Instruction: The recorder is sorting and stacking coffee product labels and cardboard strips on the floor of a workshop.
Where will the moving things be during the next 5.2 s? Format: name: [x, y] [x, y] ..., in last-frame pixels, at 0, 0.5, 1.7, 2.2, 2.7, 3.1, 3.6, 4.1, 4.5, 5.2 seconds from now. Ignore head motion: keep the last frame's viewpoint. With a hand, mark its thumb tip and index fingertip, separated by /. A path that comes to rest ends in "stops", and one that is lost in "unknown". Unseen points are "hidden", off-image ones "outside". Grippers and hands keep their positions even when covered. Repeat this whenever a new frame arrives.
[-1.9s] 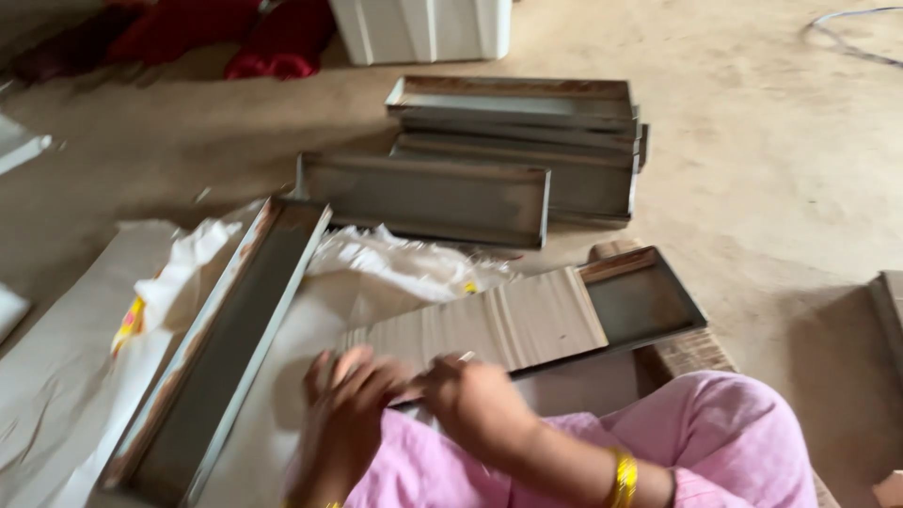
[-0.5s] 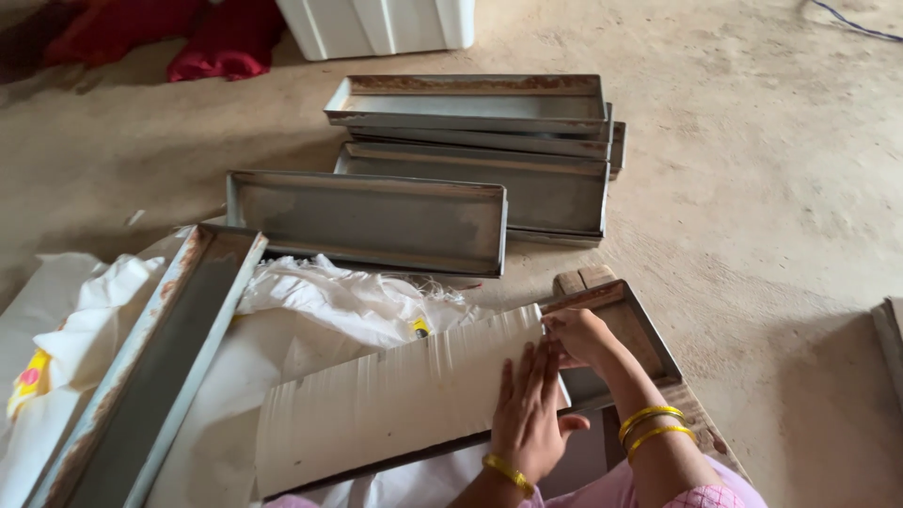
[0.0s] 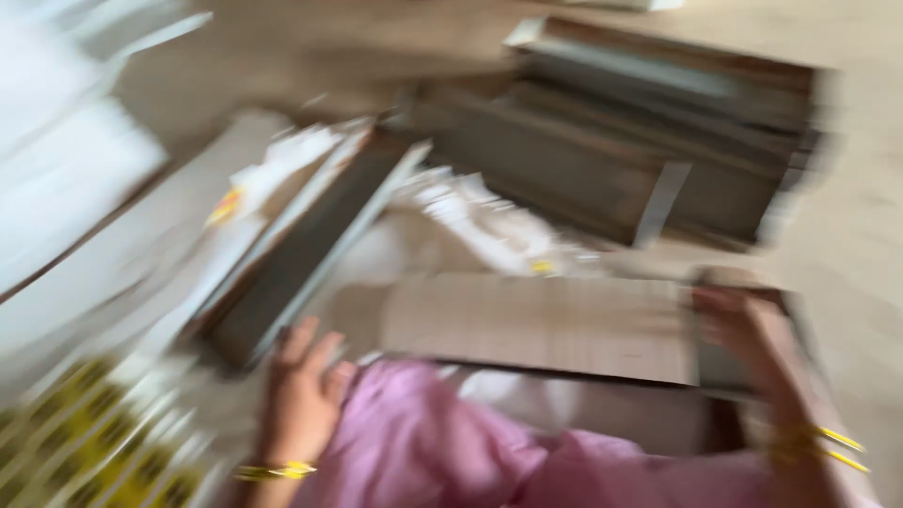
stack of yellow coffee labels: hidden [89, 389] [52, 392] [12, 392] [83, 322] [183, 425] [365, 423] [461, 373] [564, 373] [523, 388]
left hand: [349, 365]/[336, 335] [138, 406]/[78, 392] [47, 402]/[50, 396] [4, 445]/outside [0, 452]/outside [72, 410]/[74, 400] [341, 433]/[354, 417] [458, 383]/[455, 380] [551, 394]/[547, 362] [470, 357]/[472, 352]
right hand: [706, 302]/[696, 294] [524, 321]/[517, 303] [52, 344]/[98, 379] [22, 370]/[52, 357] [90, 283]/[108, 281] [170, 370]/[187, 338] [492, 393]/[421, 403] [572, 385]/[560, 350] [544, 396]/[536, 379] [564, 375]/[545, 364]

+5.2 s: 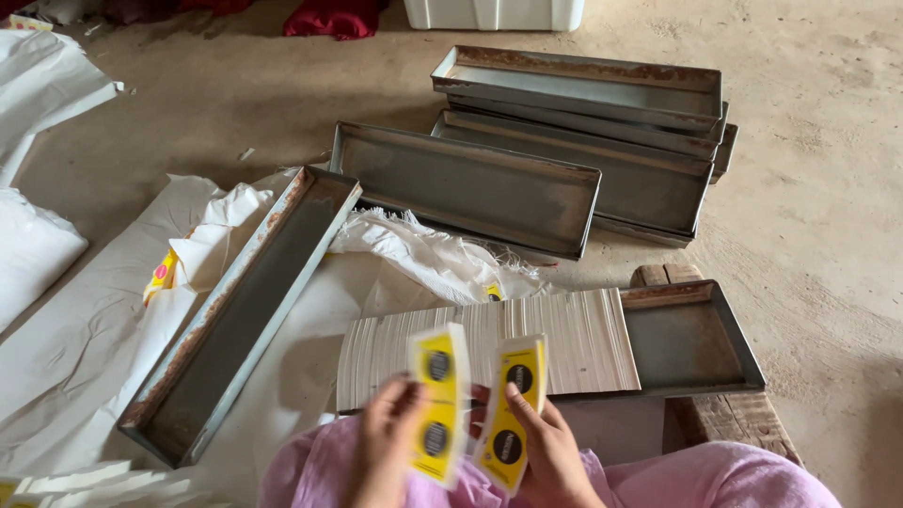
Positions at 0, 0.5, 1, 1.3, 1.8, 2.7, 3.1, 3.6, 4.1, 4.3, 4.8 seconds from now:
stack of yellow coffee labels: [477, 409] [478, 432] outside outside outside outside [368, 428] [629, 324] [637, 331] [635, 328] hidden
left hand: [423, 388]/[425, 383] [448, 424]/[425, 374] outside outside outside outside/[197, 504] [276, 463]/[272, 435] [496, 371]/[495, 349] [648, 386]/[643, 329] [661, 391]/[645, 328] [554, 381]/[534, 337]
right hand: [512, 389]/[495, 382] [471, 423]/[463, 424] outside/[281, 501] outside/[247, 486] outside/[248, 495] outside [389, 431]/[398, 429] [643, 319]/[656, 316] [644, 305]/[644, 304] [639, 302]/[638, 309] [638, 284]/[641, 296]

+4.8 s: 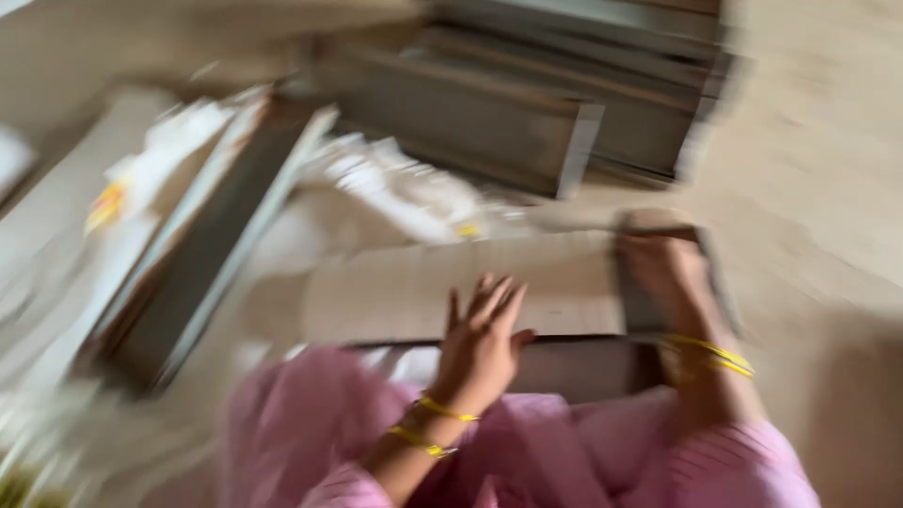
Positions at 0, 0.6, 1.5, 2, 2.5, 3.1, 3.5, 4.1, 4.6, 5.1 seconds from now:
left hand: [535, 333]/[518, 289] outside outside outside outside outside/[163, 466] outside/[140, 473] outside outside outside
right hand: [633, 235]/[634, 248] [353, 447]/[347, 434] outside outside outside outside/[346, 493] outside/[361, 501] outside outside outside

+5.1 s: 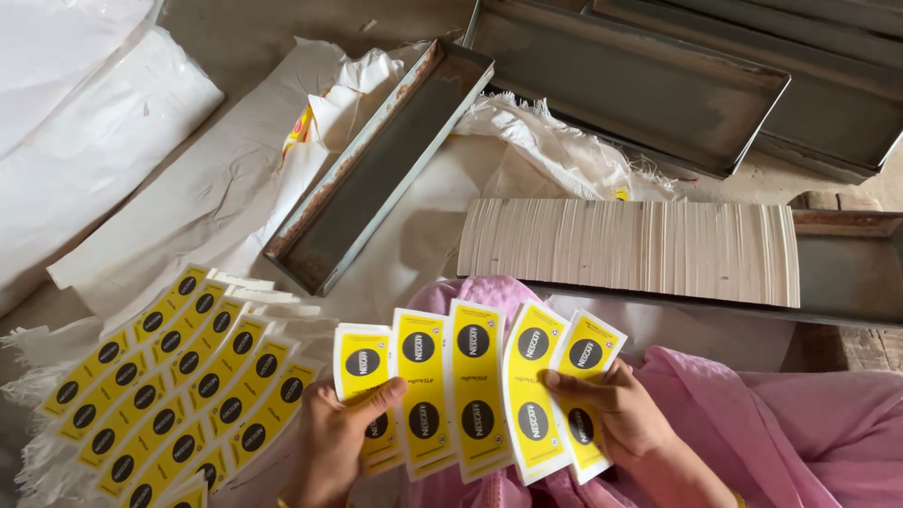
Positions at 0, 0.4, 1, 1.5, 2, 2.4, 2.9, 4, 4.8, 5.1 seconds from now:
stack of yellow coffee labels: [477, 388] [639, 352] [623, 363] [637, 379] [653, 386] [655, 380] [586, 388] [509, 389] [569, 369] [593, 359]
left hand: [400, 384]/[400, 376] [343, 391]/[342, 375] [619, 358]/[610, 315] [583, 350]/[589, 331] [525, 327]/[523, 329] [641, 364]/[638, 345] [396, 371]/[371, 345] [470, 378]/[463, 371] [512, 342]/[518, 332] [470, 330]/[470, 322]
right hand: [552, 381]/[541, 366] [644, 341]/[635, 334] [625, 353]/[608, 358] [666, 369]/[637, 359] [676, 359]/[641, 329] [721, 357]/[631, 324] [552, 371]/[549, 367] [523, 379]/[509, 367] [585, 354]/[572, 345] [590, 349]/[584, 343]

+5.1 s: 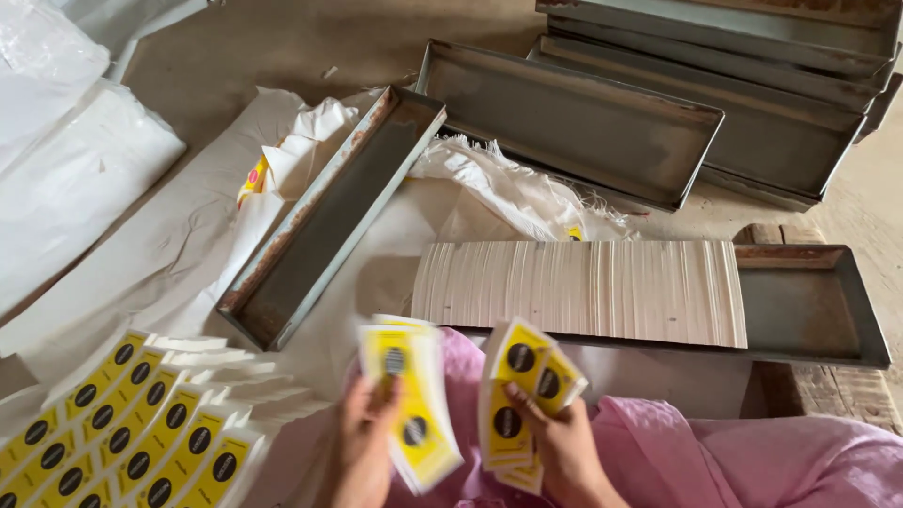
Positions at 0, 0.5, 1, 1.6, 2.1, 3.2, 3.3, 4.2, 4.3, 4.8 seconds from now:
stack of yellow coffee labels: [515, 402] [507, 414] [539, 417] [371, 406] [353, 414] [369, 430] [368, 425] [580, 296] [702, 270] [752, 299]
left hand: [388, 381]/[394, 371] [473, 383]/[459, 360] [531, 438]/[503, 376] [361, 429]/[362, 396] [296, 460]/[316, 410] [337, 379]/[343, 361] [331, 378]/[341, 355] [458, 319]/[494, 277] [510, 307]/[533, 254] [705, 310]/[703, 279]
right hand: [512, 392]/[509, 385] [548, 377]/[507, 383] [561, 384]/[514, 370] [385, 432]/[371, 379] [379, 434]/[370, 396] [404, 391]/[351, 376] [353, 443]/[357, 373] [580, 326]/[568, 313] [719, 280]/[720, 278] [756, 278]/[776, 296]

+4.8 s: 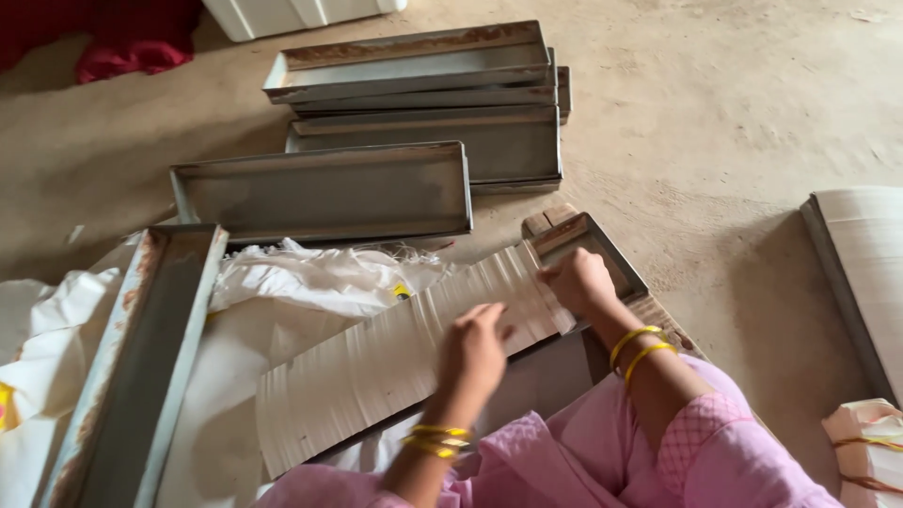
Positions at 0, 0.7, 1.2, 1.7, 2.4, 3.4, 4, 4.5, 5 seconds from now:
left hand: [511, 325]/[500, 298] [598, 345]/[546, 278] [576, 330]/[553, 282] [586, 325]/[554, 269] [580, 320]/[537, 258] outside outside outside outside
right hand: [545, 269]/[564, 277] [557, 247]/[547, 242] [552, 251]/[548, 248] [557, 246]/[550, 249] [553, 269]/[546, 272] [427, 296]/[410, 283] [404, 390]/[387, 381] outside outside

